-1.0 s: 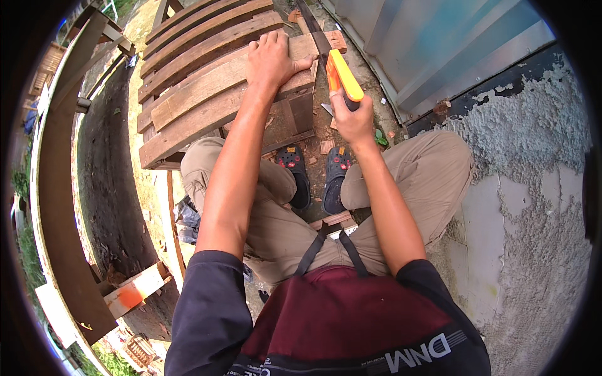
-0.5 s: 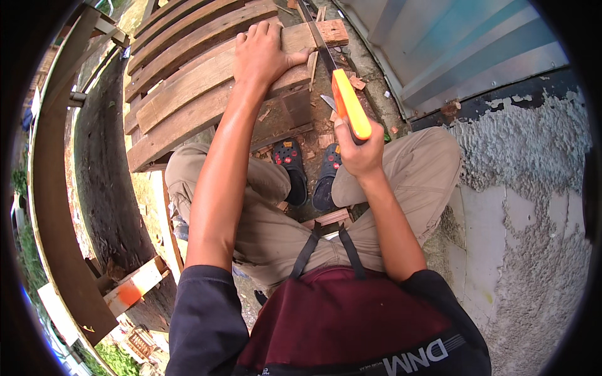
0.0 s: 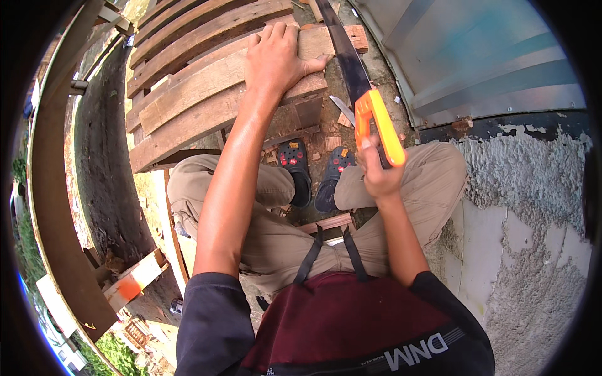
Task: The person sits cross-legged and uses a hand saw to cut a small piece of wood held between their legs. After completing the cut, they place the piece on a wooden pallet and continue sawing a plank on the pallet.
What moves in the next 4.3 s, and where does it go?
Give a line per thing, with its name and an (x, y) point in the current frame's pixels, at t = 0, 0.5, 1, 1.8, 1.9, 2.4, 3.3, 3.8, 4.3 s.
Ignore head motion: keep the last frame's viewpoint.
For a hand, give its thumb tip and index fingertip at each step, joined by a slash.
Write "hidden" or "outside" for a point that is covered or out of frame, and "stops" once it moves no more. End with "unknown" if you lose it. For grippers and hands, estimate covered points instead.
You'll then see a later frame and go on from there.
hand saw with orange-yellow handle: (361, 92) (363, 72) (357, 73) (367, 107) (358, 59) (356, 64) (362, 115) (369, 113) (367, 126)
right hand: (363, 143)/(363, 151) (365, 125)/(366, 133) (356, 124)/(359, 134) (366, 151)/(365, 158) (357, 107)/(357, 119) (355, 109)/(355, 118) (363, 158)/(363, 166) (367, 158)/(365, 166) (366, 173)/(365, 180)

